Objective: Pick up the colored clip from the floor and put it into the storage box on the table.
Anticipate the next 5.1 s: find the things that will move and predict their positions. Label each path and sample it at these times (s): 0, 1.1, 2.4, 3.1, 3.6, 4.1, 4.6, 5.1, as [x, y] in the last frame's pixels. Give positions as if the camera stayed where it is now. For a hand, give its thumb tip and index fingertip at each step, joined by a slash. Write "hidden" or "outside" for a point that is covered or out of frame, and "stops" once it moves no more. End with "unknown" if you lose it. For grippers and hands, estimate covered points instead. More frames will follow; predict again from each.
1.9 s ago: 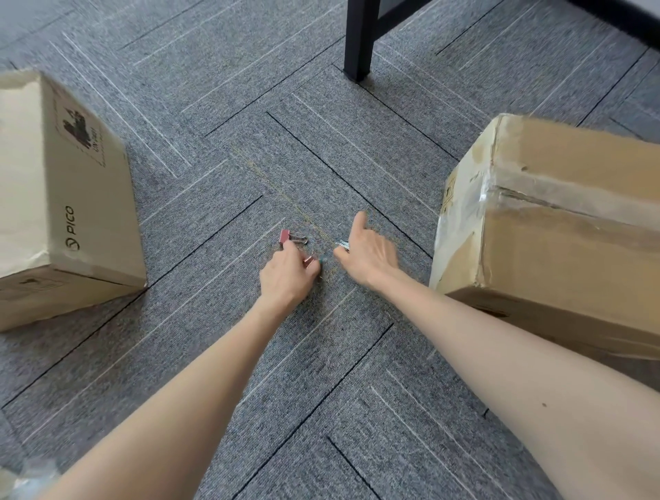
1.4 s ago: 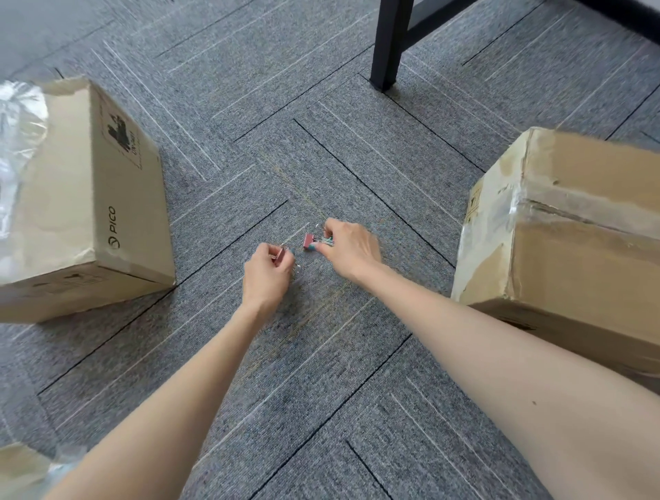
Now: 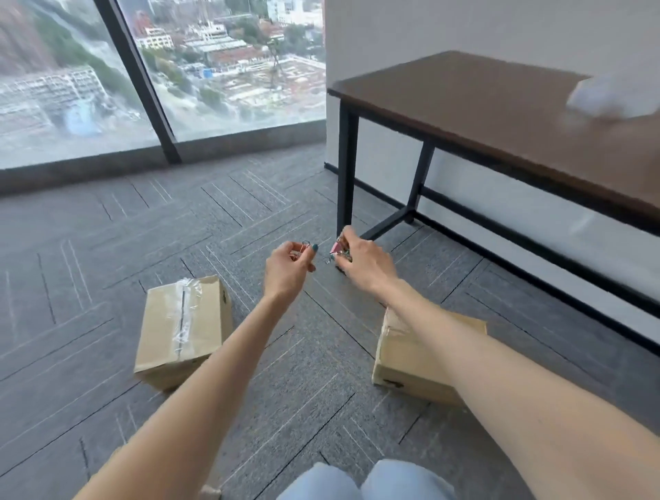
bunch of colored binder clips: [338, 250] outside outside [658, 70] outside [656, 64] [650, 84] [650, 84]
bunch of pink binder clips: [301, 250] outside [615, 55] hidden hidden [600, 67] [614, 56] [621, 76]
left hand: [315, 244]/[312, 251] outside/[658, 137] [623, 57]/[617, 63] [616, 74]/[598, 72] [624, 80]/[608, 82] [591, 68]/[594, 63] [616, 43]/[628, 34] [623, 68]/[631, 65]
right hand: [335, 253]/[343, 241] outside [641, 87]/[638, 88] [625, 99]/[630, 91] [645, 64]/[650, 65] [630, 70]/[632, 61] outside/[653, 76] [635, 94]/[637, 88]

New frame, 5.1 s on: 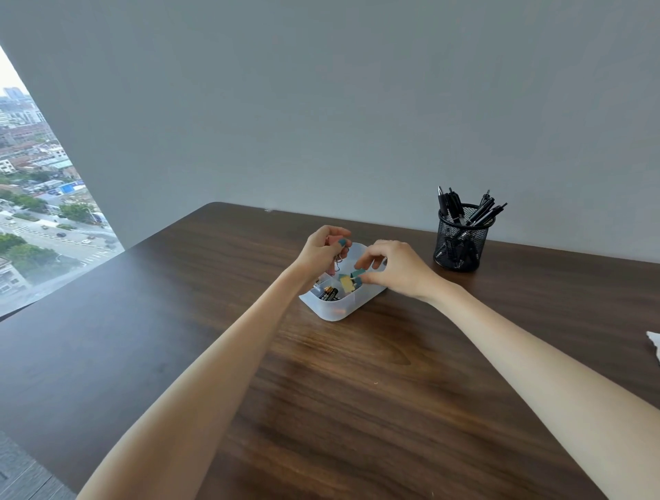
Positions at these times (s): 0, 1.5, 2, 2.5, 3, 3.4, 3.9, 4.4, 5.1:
bunch of pink binder clips: [338, 255] [339, 267] [340, 270] stops
clear plastic storage box: [342, 286] [342, 286] [342, 286] [352, 285] [355, 286] [354, 288] [353, 286] [375, 264] [390, 243]
left hand: [338, 243]/[346, 236] [336, 265]/[341, 269] [337, 265]/[337, 255] [352, 294]/[341, 257] [351, 296]/[339, 255] [356, 301]/[336, 246] [348, 313]/[318, 261] [346, 274]/[336, 251] [363, 250]/[358, 227]
right hand: [356, 279]/[356, 270] [367, 269]/[368, 270] [387, 259]/[374, 267] [385, 272]/[390, 273] [388, 255]/[383, 266] [361, 271]/[360, 275] [391, 289]/[388, 278] [400, 282]/[399, 282] [415, 262]/[409, 255]

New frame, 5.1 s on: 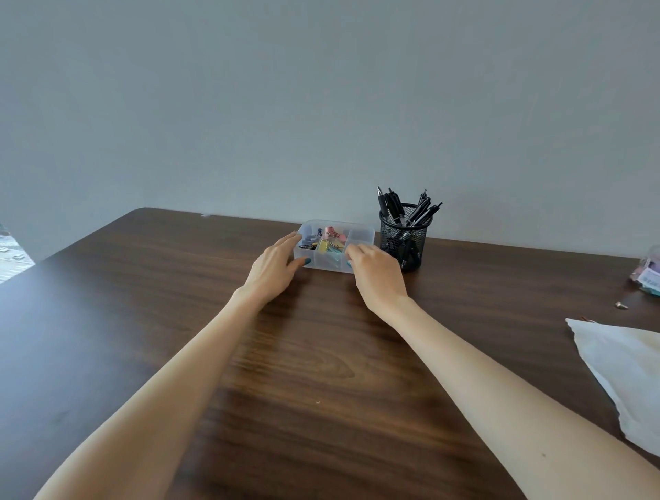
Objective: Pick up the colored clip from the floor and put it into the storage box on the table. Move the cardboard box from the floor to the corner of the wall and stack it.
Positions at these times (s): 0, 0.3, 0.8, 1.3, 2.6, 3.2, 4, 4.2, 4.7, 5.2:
left hand: [306, 256]/[300, 232] [301, 265]/[299, 243] [240, 371]/[234, 354] outside outside outside outside outside unknown
right hand: [359, 265]/[352, 258] [356, 270]/[347, 258] [310, 366]/[310, 363] outside outside outside outside outside unknown

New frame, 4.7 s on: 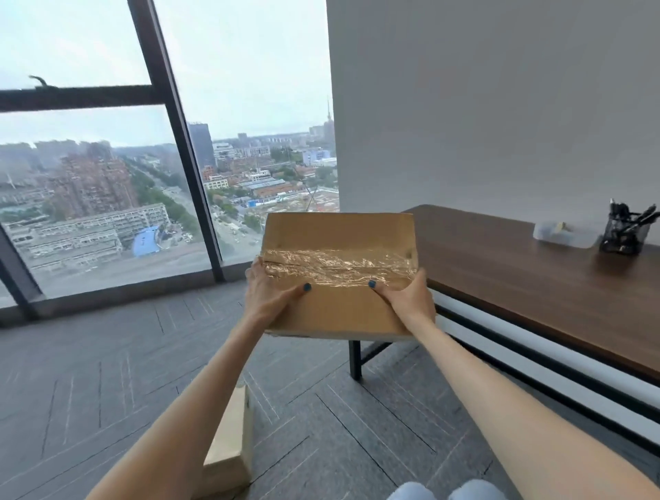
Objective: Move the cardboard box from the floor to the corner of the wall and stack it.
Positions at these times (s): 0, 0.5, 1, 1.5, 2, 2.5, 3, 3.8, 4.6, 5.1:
taped brown cardboard box: [340, 274] [331, 232] [316, 172] [300, 158] [310, 175] [342, 224] [361, 281] [365, 305] stops
left hand: [311, 283]/[263, 257] [306, 238]/[266, 217] [292, 151]/[258, 139] [278, 133]/[252, 130] [286, 156]/[273, 151] [322, 206]/[315, 200] [345, 265]/[341, 258] [351, 290]/[350, 279] [346, 299]/[359, 288] [346, 282]/[355, 277]
right hand: [370, 278]/[411, 270] [356, 228]/[387, 221] [339, 141]/[366, 142] [313, 131]/[337, 133] [310, 152]/[332, 154] [340, 206]/[357, 210] [357, 270]/[373, 277] [364, 296]/[383, 297] [362, 308]/[371, 293] [355, 287]/[364, 283]

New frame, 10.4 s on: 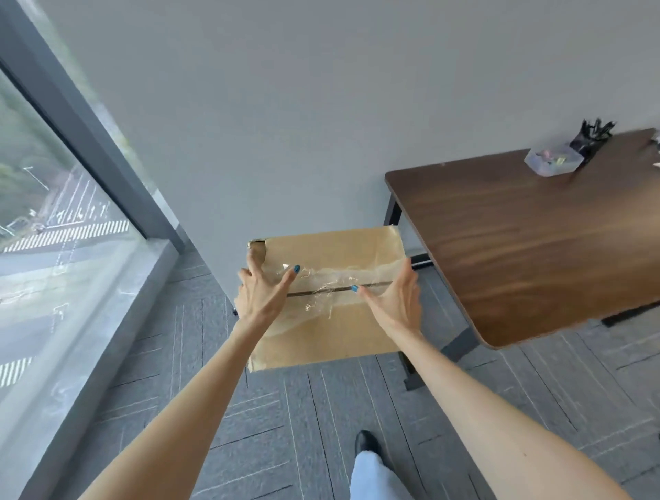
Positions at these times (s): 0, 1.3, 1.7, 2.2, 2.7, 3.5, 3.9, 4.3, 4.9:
left hand: [299, 265]/[258, 248] [294, 287]/[278, 283] [289, 289]/[272, 285] [291, 300]/[284, 291] [292, 297]/[282, 285] [292, 296]/[281, 284] [291, 295]/[275, 286] [299, 295]/[296, 284] [375, 308]/[381, 313]
right hand: [356, 285]/[409, 257] [326, 287]/[349, 270] [333, 284]/[351, 274] [341, 290]/[349, 278] [340, 286]/[349, 274] [339, 285]/[347, 274] [340, 285]/[349, 274] [329, 288]/[329, 278] [423, 314]/[426, 315]

